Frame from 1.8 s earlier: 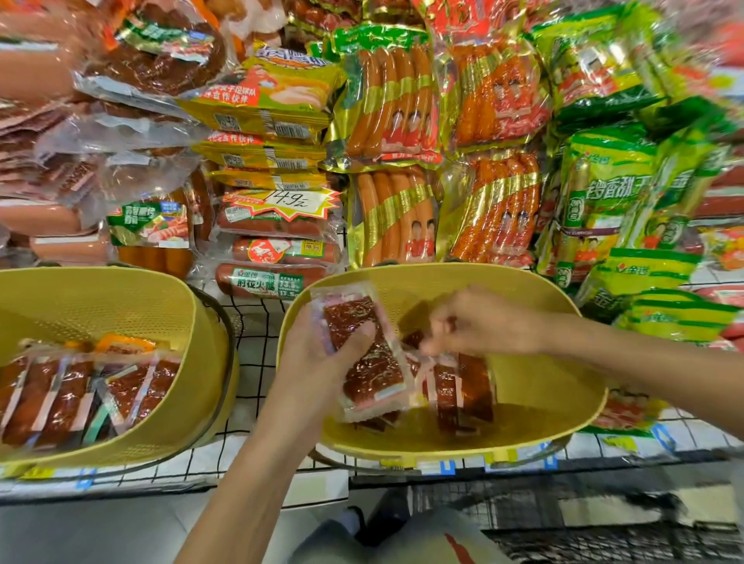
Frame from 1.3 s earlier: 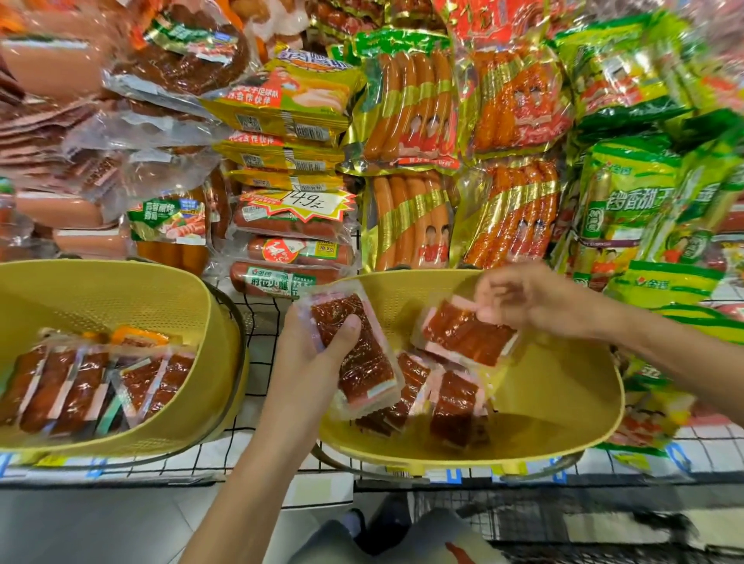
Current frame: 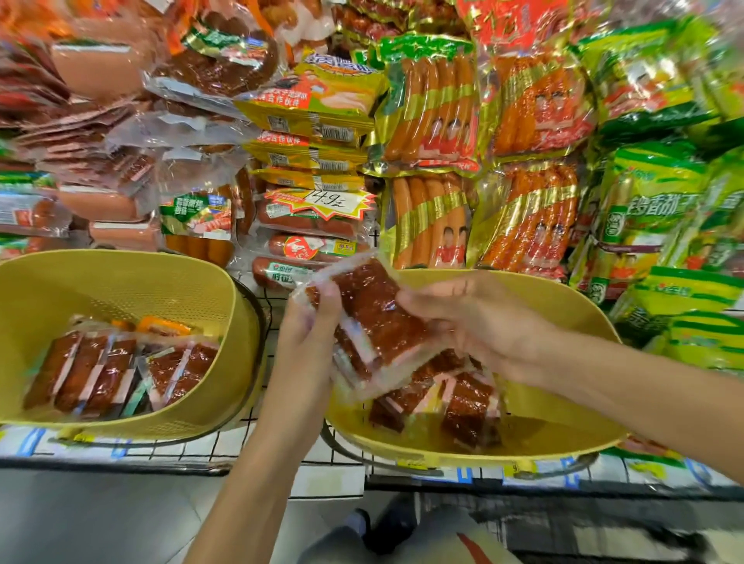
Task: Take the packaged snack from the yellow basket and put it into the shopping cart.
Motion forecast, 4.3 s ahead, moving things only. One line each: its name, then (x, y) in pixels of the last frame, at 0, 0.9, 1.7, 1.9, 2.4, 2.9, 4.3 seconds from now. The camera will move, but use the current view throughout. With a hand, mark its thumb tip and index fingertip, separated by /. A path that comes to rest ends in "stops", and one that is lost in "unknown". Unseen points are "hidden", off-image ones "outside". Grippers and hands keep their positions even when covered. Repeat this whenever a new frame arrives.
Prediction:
stack of red snack packets: (355, 337) (344, 305) (450, 329) (462, 331) (488, 341) (603, 453) outside
red snack packet: (378, 309) (441, 292) (479, 320) (490, 323) (526, 343) outside outside
left hand: (342, 285)/(356, 277) (360, 272)/(352, 267) (449, 311)/(476, 276) (461, 310)/(487, 274) (495, 358)/(513, 287) (647, 463)/(642, 411) outside
right hand: (401, 308)/(390, 318) (433, 265)/(399, 267) (487, 299)/(436, 293) (495, 302)/(447, 293) (522, 326)/(475, 309) outside outside

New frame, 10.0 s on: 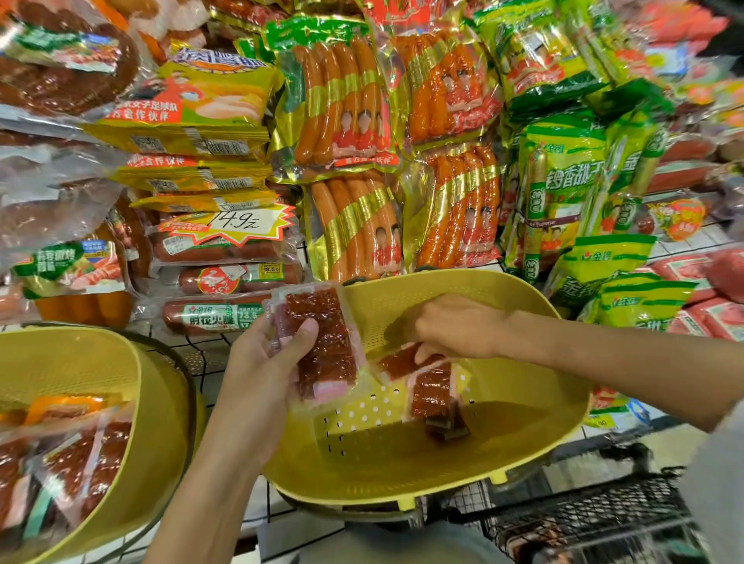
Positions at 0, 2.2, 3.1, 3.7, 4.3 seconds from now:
stack of red snack packets: (319, 342) (284, 372) (293, 385) (314, 372) (450, 351)
red snack packet: (432, 395) (432, 395) (411, 410) (403, 336) (470, 342)
left hand: (315, 325)/(317, 300) (300, 338)/(305, 315) (319, 364)/(317, 326) (350, 336)/(347, 304) (423, 327)/(424, 289)
right hand: (412, 352)/(415, 343) (419, 351)/(412, 345) (429, 397)/(367, 372) (416, 317)/(425, 332) (452, 336)/(399, 317)

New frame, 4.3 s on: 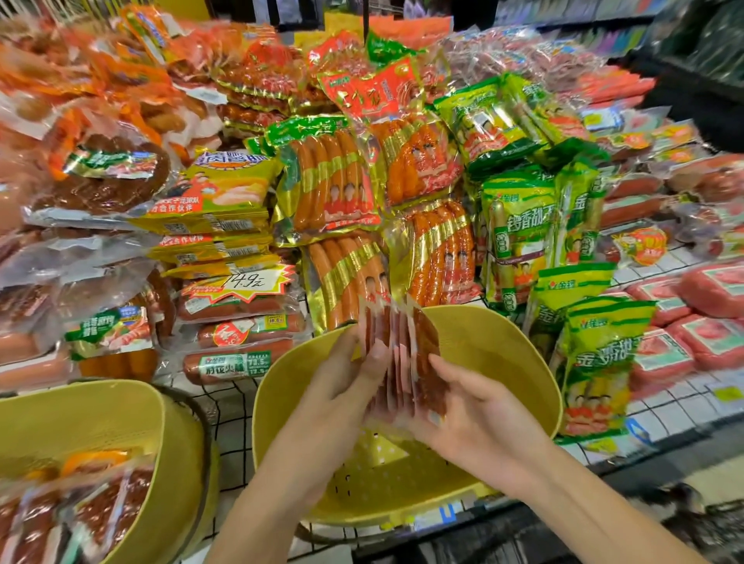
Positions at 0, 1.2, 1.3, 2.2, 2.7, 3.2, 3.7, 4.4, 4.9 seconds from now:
stack of red snack packets: (393, 361) outside outside outside outside outside hidden hidden hidden
red snack packet: (427, 361) outside outside outside outside outside hidden hidden hidden
left hand: (387, 351)/(390, 322) outside outside unknown
right hand: (417, 359)/(378, 349) outside outside outside outside outside outside outside outside

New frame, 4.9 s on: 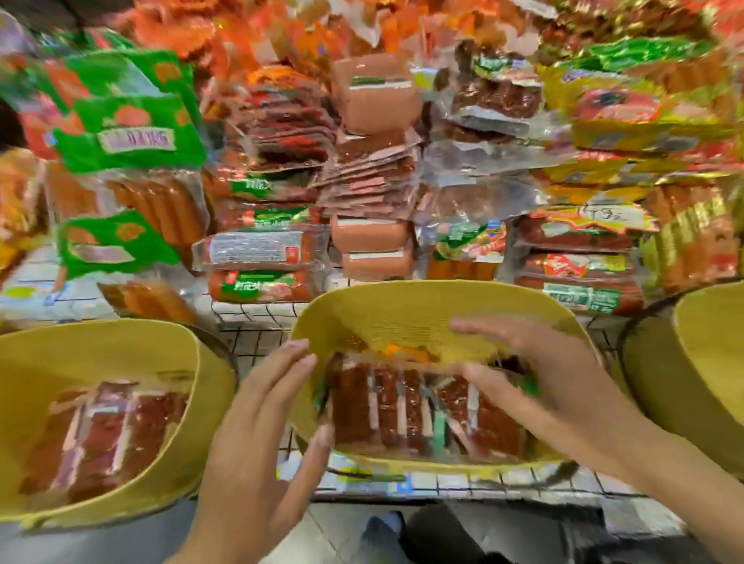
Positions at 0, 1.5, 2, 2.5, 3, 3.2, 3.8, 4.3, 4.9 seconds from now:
stack of red snack packets: (351, 404) (304, 328) (279, 332) (286, 345) (285, 337) (308, 347) (307, 335) (373, 338) (394, 343)
red snack packet: (386, 405) (386, 405) (366, 342) hidden hidden hidden hidden hidden hidden
red snack packet: hidden (324, 410) (324, 410) (353, 399) (343, 326) (305, 345) hidden hidden hidden
red snack packet: (413, 407) (413, 407) (413, 407) (413, 407) (413, 407) (413, 407) (398, 339) (370, 343) hidden
red snack packet: (498, 421) (498, 421) (498, 421) (498, 421) (498, 421) (498, 421) (498, 421) (500, 411) (411, 359)
left hand: (329, 413)/(318, 352) (293, 339)/(284, 310) (263, 336)/(252, 300) (278, 347)/(263, 314) (263, 331)/(258, 311) (306, 343)/(296, 315) (301, 323)/(281, 292) (377, 332)/(356, 303) (406, 325)/(403, 308)
right hand: (456, 362)/(438, 319) (336, 312)/(341, 322) (368, 321)/(361, 305) (343, 412)/(374, 363) (359, 304)/(357, 280) (308, 321)/(322, 301) (407, 313)/(399, 307) (485, 410)/(481, 369) (396, 331)/(401, 302)

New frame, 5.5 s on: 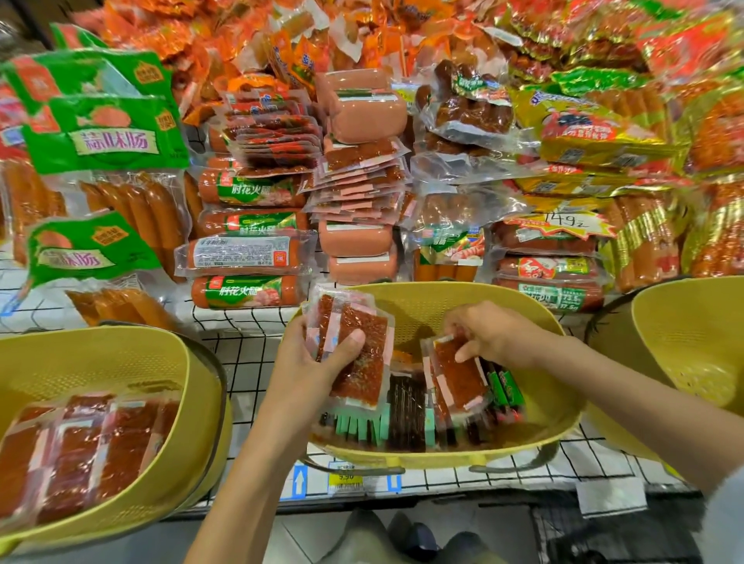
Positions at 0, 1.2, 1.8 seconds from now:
stack of red snack packets: (355, 352) (335, 335) (325, 333)
red snack packet: (458, 372) (342, 334) (332, 331)
red snack packet: hidden (426, 362) (400, 365)
left hand: (360, 335)/(341, 311) (348, 333)/(322, 304) (336, 333)/(316, 306)
right hand: (451, 354)/(447, 341) (422, 356)/(458, 365) (394, 376)/(394, 350)

